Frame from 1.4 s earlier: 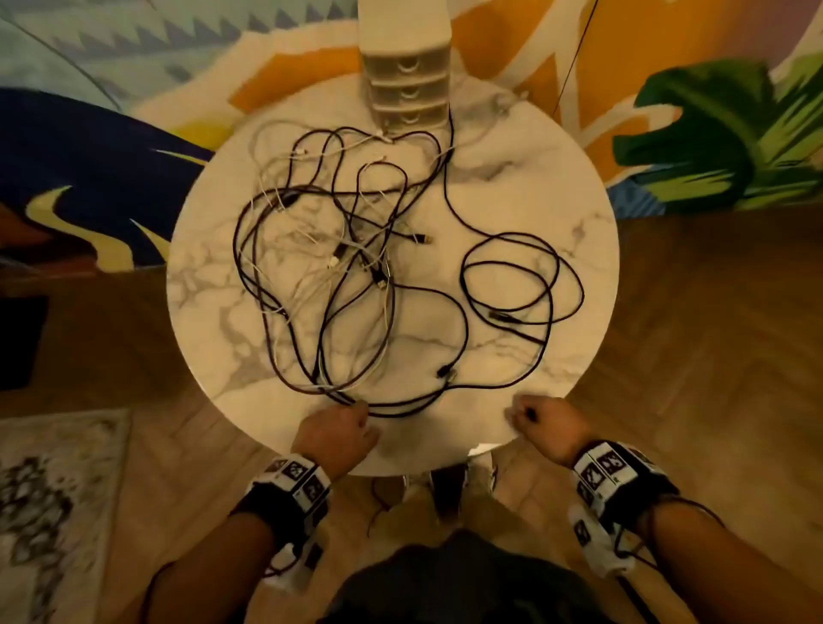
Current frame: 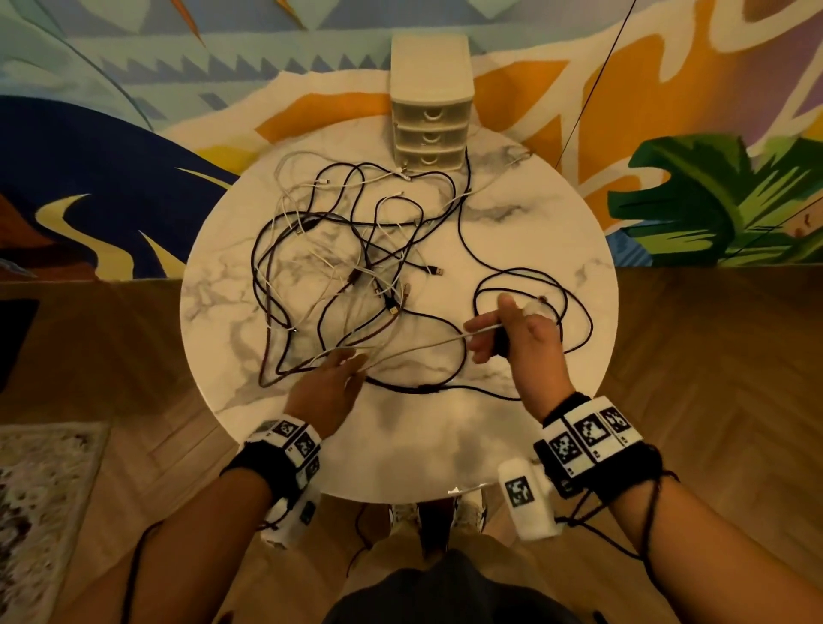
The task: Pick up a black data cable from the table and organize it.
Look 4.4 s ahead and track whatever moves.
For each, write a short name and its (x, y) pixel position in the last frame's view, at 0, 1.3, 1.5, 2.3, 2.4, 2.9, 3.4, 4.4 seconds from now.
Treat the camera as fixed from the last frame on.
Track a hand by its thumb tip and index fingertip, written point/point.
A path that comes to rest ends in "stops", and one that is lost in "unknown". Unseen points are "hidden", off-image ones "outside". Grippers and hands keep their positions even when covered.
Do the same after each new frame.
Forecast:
white data cable: (431, 344) (549, 310) (458, 344) (463, 299) (461, 306) (439, 347) (425, 324) (496, 349)
left hand: (363, 371)/(366, 357) (385, 380)/(377, 393) (425, 371)/(415, 385) (374, 323)/(379, 333) (394, 334)/(397, 341) (391, 362)/(390, 370) (366, 394)/(363, 390) (452, 314)/(442, 313)
right hand: (504, 295)/(469, 330) (611, 300)/(561, 310) (496, 342)/(486, 343) (559, 292)/(543, 301) (550, 300)/(544, 288) (490, 320)/(511, 346) (475, 263)/(501, 280) (572, 398)/(578, 411)

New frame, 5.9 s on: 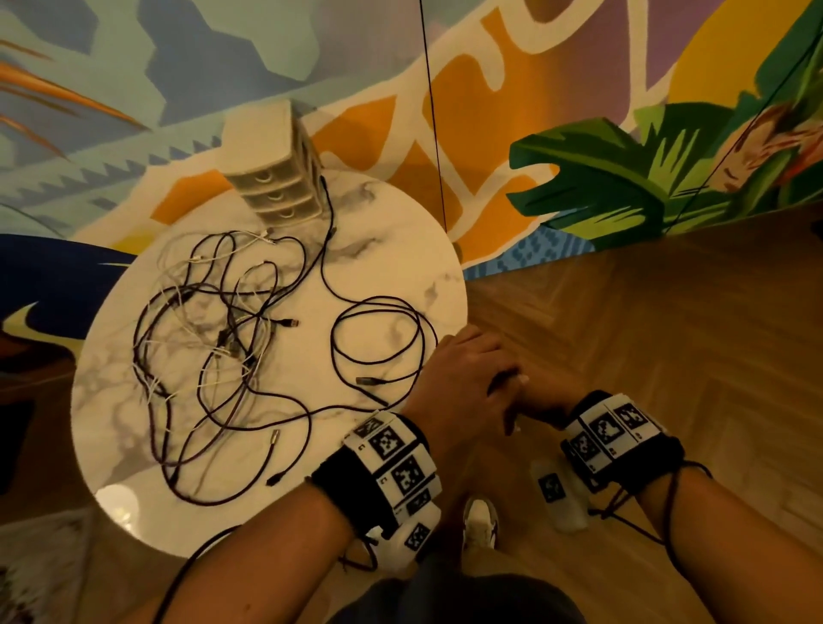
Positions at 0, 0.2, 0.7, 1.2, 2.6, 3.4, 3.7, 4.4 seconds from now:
white data cable: (521, 418) (528, 427) (518, 367) (478, 374) (468, 303) (556, 328) (514, 427) (617, 286)
short black data cable: (366, 304) (366, 304) (369, 305) (360, 301) (390, 284) (493, 405) (550, 372) (562, 364)
left hand: (523, 373)/(520, 364) (513, 366)/(508, 357) (375, 390)/(382, 369) (392, 344)/(394, 329) (316, 285)/(309, 308) (469, 473)/(459, 471) (561, 384)/(572, 360) (597, 275)/(548, 296)
right hand: (484, 384)/(484, 372) (466, 369)/(456, 371) (487, 345)/(478, 378) (452, 356)/(432, 323) (416, 254)/(431, 313) (519, 299)/(495, 354) (533, 306)/(498, 313) (571, 383)/(572, 405)

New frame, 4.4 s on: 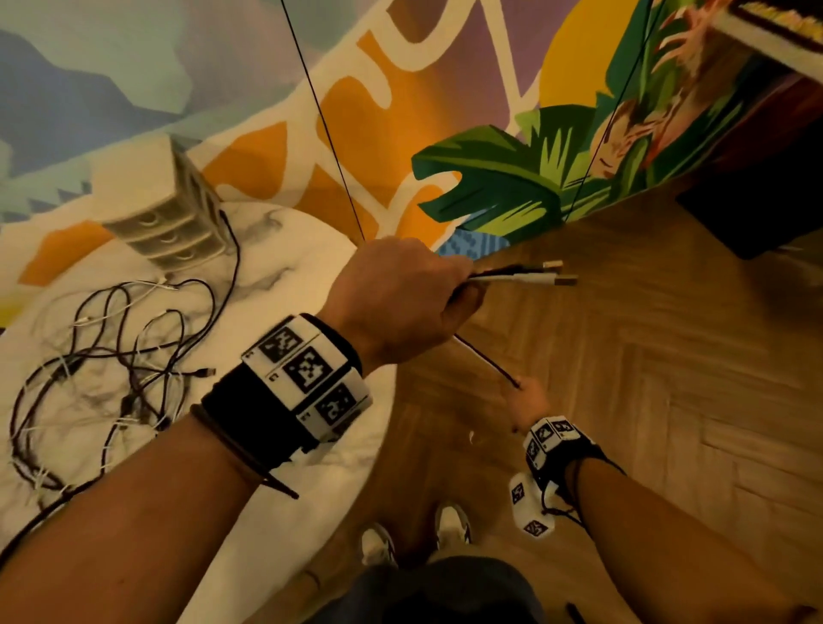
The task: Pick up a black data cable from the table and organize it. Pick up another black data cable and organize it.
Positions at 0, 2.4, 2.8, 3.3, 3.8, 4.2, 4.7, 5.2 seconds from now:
white data cable: (514, 279) (409, 394) (397, 391) (297, 348) (303, 351) (383, 295) (342, 322) (400, 256)
short black data cable: (486, 360) (406, 396) (401, 474) (306, 363) (313, 341) (378, 310) (335, 332) (359, 382)
long black data cable: (225, 302) (225, 302) (272, 404) (184, 442) (163, 450) (229, 421) (210, 312) (229, 331)
left hand: (479, 276)/(443, 302) (391, 396)/(391, 384) (284, 444)/(296, 422) (218, 330)/(235, 323) (242, 353)/(257, 330) (283, 427)/(283, 430) (221, 288)/(225, 302) (225, 371)/(229, 388)
right hand: (500, 376)/(503, 397) (383, 399)/(372, 412) (364, 385)/(363, 429) (247, 350)/(227, 344) (271, 351)/(257, 375) (319, 275)/(315, 336) (268, 302)/(274, 367) (345, 241)/(310, 265)

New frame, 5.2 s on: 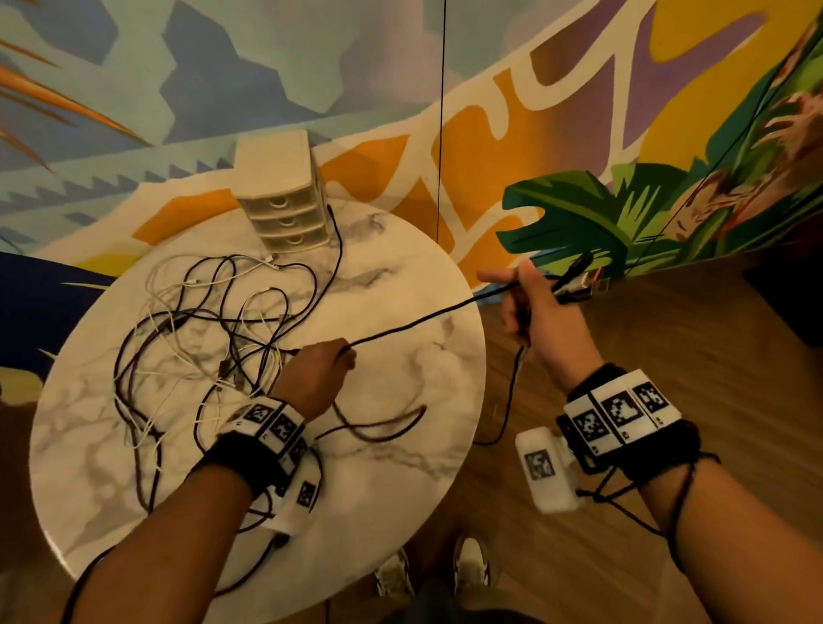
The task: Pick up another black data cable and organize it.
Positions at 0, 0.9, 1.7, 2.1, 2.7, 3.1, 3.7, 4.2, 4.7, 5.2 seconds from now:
short black data cable: (512, 392) (539, 360) (471, 371) (440, 392) (467, 346) (410, 337) (424, 325) (516, 291) (612, 284) (715, 319)
long black data cable: (418, 320) (436, 318) (417, 400) (403, 412) (337, 355) (322, 378) (322, 366) (353, 316) (412, 263) (628, 319)
left hand: (352, 355)/(352, 373) (440, 347)/(425, 348) (412, 406)/(405, 401) (398, 413)/(397, 405) (265, 380)/(266, 382) (300, 409)/(304, 412) (295, 390)/(294, 393) (247, 362)/(246, 367) (367, 342)/(377, 386) (609, 329)/(612, 334)
right hand: (529, 258)/(481, 274) (489, 333)/(451, 351) (422, 360)/(392, 384) (393, 385)/(402, 448) (421, 322)/(383, 334) (356, 326)/(336, 355) (371, 313)/(345, 343) (468, 264)/(437, 282) (565, 251)/(529, 263) (659, 292)/(610, 308)

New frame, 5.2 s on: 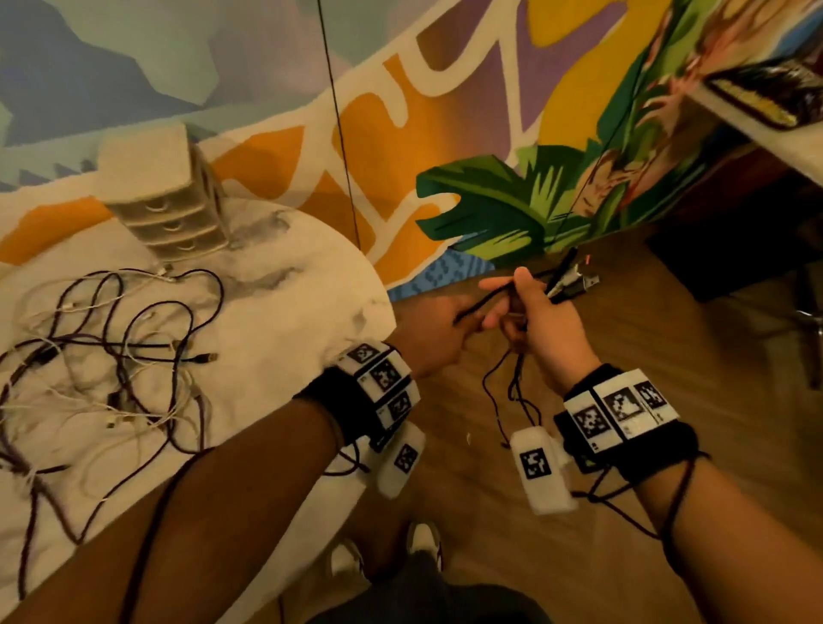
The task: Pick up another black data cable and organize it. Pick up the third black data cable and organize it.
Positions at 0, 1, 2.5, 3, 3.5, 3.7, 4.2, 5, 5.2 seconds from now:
short black data cable: (572, 288) (533, 226) (473, 275) (471, 383) (427, 426) (435, 330) (386, 386) (283, 430) (276, 428)
long black data cable: (495, 296) (522, 297) (469, 267) (492, 385) (448, 427) (414, 432) (357, 486) (270, 437) (256, 424)
black data cable: (174, 437) (174, 437) (174, 437) (174, 437) (174, 437) (174, 437) (222, 482) (123, 509) (122, 468)
left hand: (486, 308)/(493, 311) (563, 224)/(554, 265) (506, 268)/(495, 257) (495, 270)/(487, 271) (461, 316)/(445, 311) (379, 341)/(370, 336) (230, 567)/(232, 531) (252, 520)/(259, 515) (211, 445)/(241, 455)
right hand: (524, 267)/(485, 287) (493, 299)/(482, 300) (457, 306)/(449, 311) unknown

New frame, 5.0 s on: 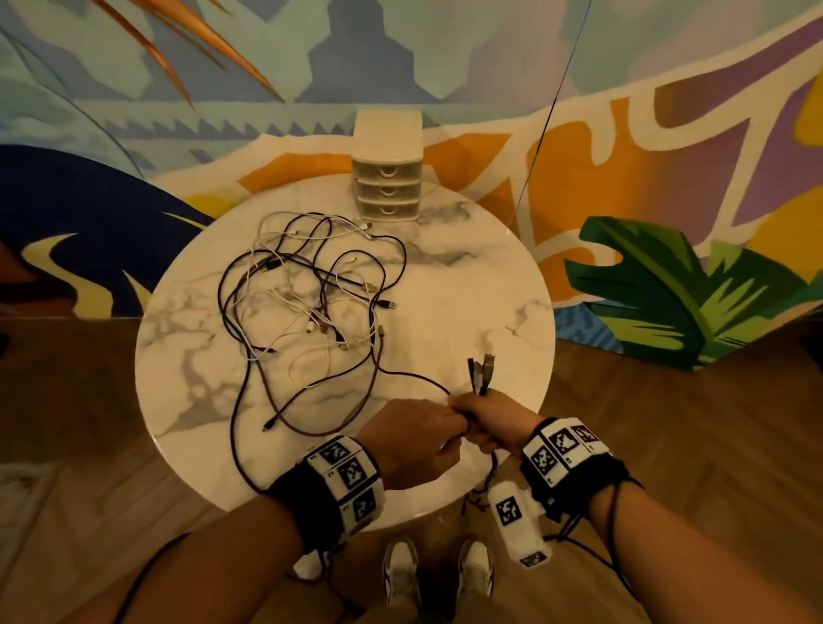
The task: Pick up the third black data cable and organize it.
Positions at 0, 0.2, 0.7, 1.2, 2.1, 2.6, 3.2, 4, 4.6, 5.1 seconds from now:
short black data cable: (486, 374) (494, 368) (476, 361) (465, 357) (546, 328) (466, 363) (493, 353) (449, 332) (499, 355) (534, 364)
long black data cable: (473, 377) (477, 359) (456, 358) (446, 352) (532, 320) (448, 359) (483, 344) (433, 326) (485, 345) (522, 354)
black data cable: (418, 377) (429, 348) (407, 380) (404, 339) (454, 340) (423, 381) (432, 331) (402, 332) (412, 339) (438, 345)
left hand: (460, 434)/(456, 435) (423, 366)/(436, 384) (399, 352)/(401, 359) (380, 307)/(390, 302) (385, 318)/(389, 325) (417, 326)/(419, 329) (377, 302)/(386, 308) (415, 325)/(415, 332) (342, 314)/(347, 320) (374, 294)/(378, 309)
right hand: (449, 393)/(465, 410) (451, 363)/(455, 391) (451, 376)/(437, 365) (435, 353)/(442, 381) (532, 331)/(522, 318) (438, 364)/(439, 383) (494, 351)/(482, 340) (419, 325)/(416, 356) (482, 354)/(486, 360) (517, 360)/(518, 372)

